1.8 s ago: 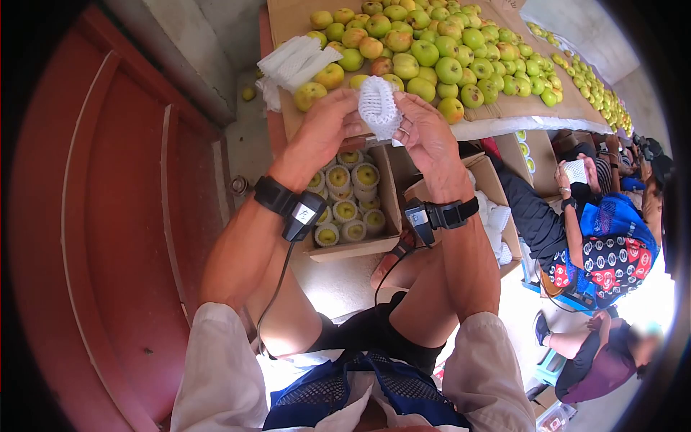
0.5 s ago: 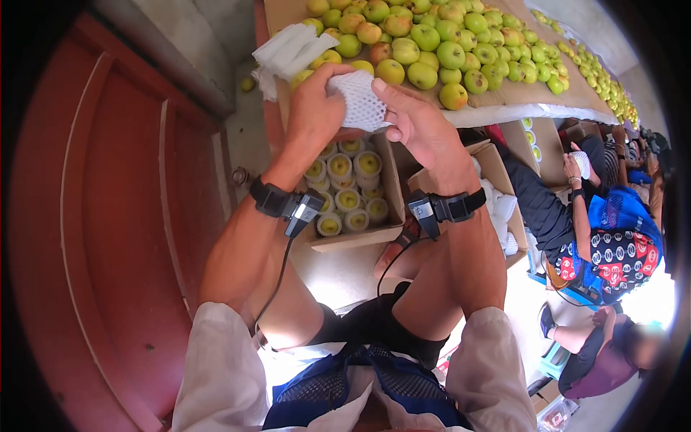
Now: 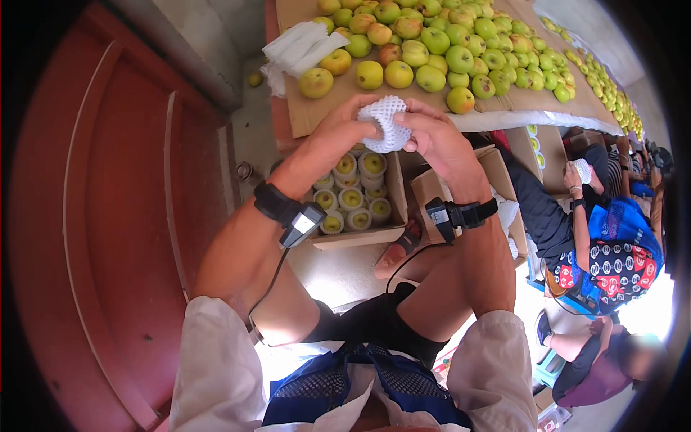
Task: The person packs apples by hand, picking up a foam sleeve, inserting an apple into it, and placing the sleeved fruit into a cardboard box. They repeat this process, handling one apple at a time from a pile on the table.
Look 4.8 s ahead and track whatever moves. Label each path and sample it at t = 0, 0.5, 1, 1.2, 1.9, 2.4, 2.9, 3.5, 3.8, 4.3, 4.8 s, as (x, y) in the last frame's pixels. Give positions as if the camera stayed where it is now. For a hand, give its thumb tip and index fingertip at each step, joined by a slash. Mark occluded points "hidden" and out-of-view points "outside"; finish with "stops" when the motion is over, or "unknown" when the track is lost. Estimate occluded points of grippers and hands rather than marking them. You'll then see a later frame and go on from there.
white foam net sleeve: (384, 124) (383, 126) (309, 92) (262, 81) (254, 78) (271, 77) (295, 82) (330, 96) (333, 103) (353, 143) (347, 103)
yellow-green apple: (315, 83) (315, 83) (309, 84) (307, 85) (333, 99) (336, 102) stops
left hand: (378, 126)/(385, 104) (357, 96)/(382, 108) (277, 75)/(301, 66) (234, 76)/(249, 66) (223, 76)/(241, 60) (242, 74)/(258, 60) (270, 74)/(284, 65) (302, 78)/(324, 73) (308, 85)/(331, 84) (339, 128)/(349, 133) (326, 85)/(329, 90)
right hand: (400, 115)/(391, 110) (399, 107)/(388, 107) (341, 86)/(340, 81) (314, 92)/(324, 65) (336, 115)/(350, 81) (332, 118)/(350, 87) (338, 123)/(358, 86) (352, 75)/(333, 82) (357, 80)/(346, 80) (372, 123)/(366, 125) (361, 89)/(359, 91)

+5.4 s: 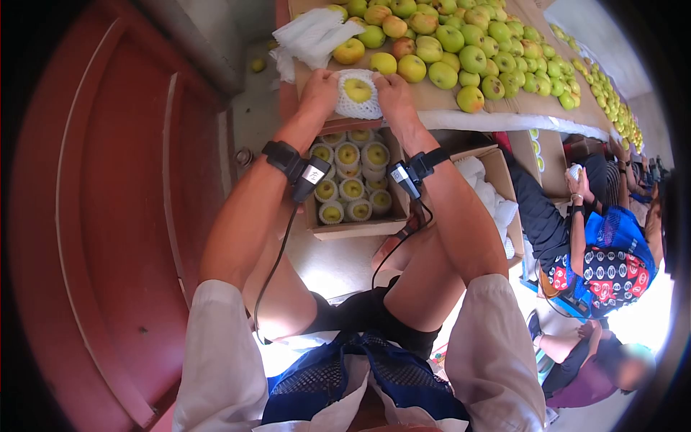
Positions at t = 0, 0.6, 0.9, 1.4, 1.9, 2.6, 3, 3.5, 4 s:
white foam net sleeve: (357, 95) (356, 88) (358, 85) (357, 79) (356, 80) (360, 82) (350, 88) (346, 104) (349, 111)
yellow-green apple: (357, 91) (352, 84) (351, 80) (347, 75) (348, 75) (360, 78) (349, 90) (348, 104) (384, 117)
left hand: (337, 74)/(334, 78) (327, 66)/(333, 69) (330, 66)/(340, 70) (321, 62)/(336, 62) (318, 62)/(333, 59) (334, 60)/(343, 56) (316, 54)/(325, 56) (315, 55)/(332, 63) (323, 55)/(336, 83)
right hand: (374, 74)/(374, 79) (376, 61)/(373, 72) (378, 52)/(377, 63) (381, 48)/(372, 57) (378, 49)/(371, 58) (399, 53)/(384, 61) (387, 72)/(378, 62) (378, 110)/(369, 83) (340, 130)/(368, 94)

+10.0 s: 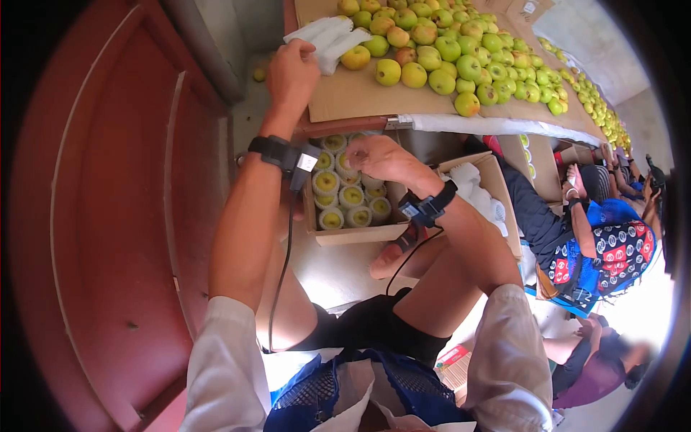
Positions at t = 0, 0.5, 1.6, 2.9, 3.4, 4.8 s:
white foam net sleeve: hidden (315, 31) (335, 22) (408, 61) (399, 71) (397, 109)
left hand: (312, 57)/(308, 49) (335, 60)/(330, 46) (322, 34)/(315, 36) (406, 64)/(402, 57) (384, 70)/(380, 63) (405, 70)/(410, 73)
right hand: (350, 164)/(350, 159) (342, 168)/(344, 159) (351, 165)/(360, 159) (421, 66)/(416, 64) (428, 67)/(439, 52) (416, 104)/(408, 100)

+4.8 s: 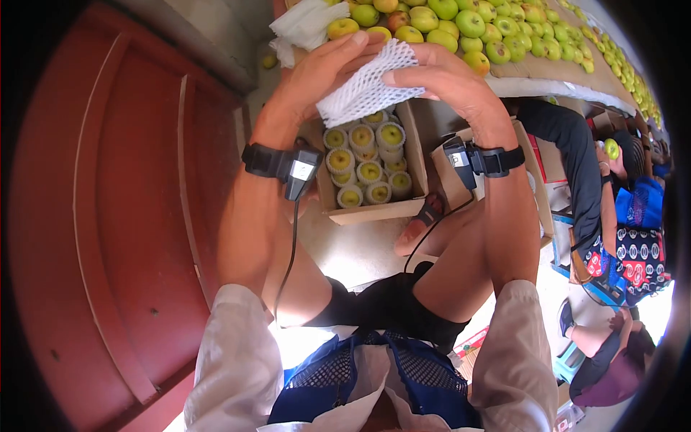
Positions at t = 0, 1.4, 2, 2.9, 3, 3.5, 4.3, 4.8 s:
white foam net sleeve: (369, 84) (367, 66) (362, 60) (365, 66) (365, 68) (370, 73) (371, 77) (385, 73)
left hand: (366, 39)/(383, 40) (353, 50)/(367, 33) (350, 51)/(354, 35) (350, 54)/(352, 37) (351, 56)/(353, 38) (360, 56)/(362, 44) (370, 58)/(364, 51) (368, 54)/(370, 45)
right hand: (386, 76)/(381, 73) (383, 58)/(366, 47) (380, 61)/(366, 50) (383, 68)/(370, 54) (382, 66)/(369, 54) (389, 71)/(375, 52) (386, 66)/(372, 61) (394, 61)/(386, 58)

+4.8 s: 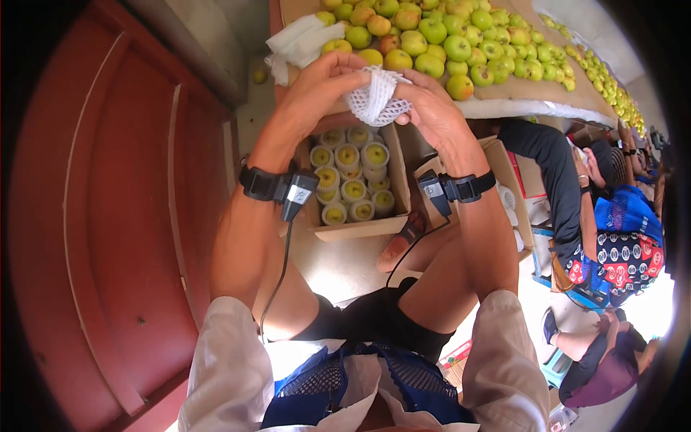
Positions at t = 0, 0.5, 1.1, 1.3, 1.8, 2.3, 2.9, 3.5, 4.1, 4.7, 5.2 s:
white foam net sleeve: (378, 96) (381, 80) (370, 86) (380, 77) (380, 72) (359, 86) (366, 87) (376, 87) (385, 88) (390, 91) (394, 94)
left hand: (364, 77)/(365, 68) (367, 87)/(373, 76) (352, 83)/(347, 73) (359, 59)/(363, 58) (353, 54)/(365, 45) (342, 54)/(359, 52) (340, 50)/(358, 48) (353, 52)/(376, 51) (354, 60)/(379, 54) (361, 65)/(386, 55) (363, 63)/(391, 60)
right hand: (387, 85)/(380, 81) (396, 74)/(387, 68) (387, 84)/(382, 80) (394, 81)/(388, 78) (390, 76)/(380, 76) (398, 61)/(372, 69) (397, 64)/(377, 70) (408, 55)/(384, 57) (411, 58)/(387, 52) (409, 59)/(387, 50) (411, 57)/(389, 46)

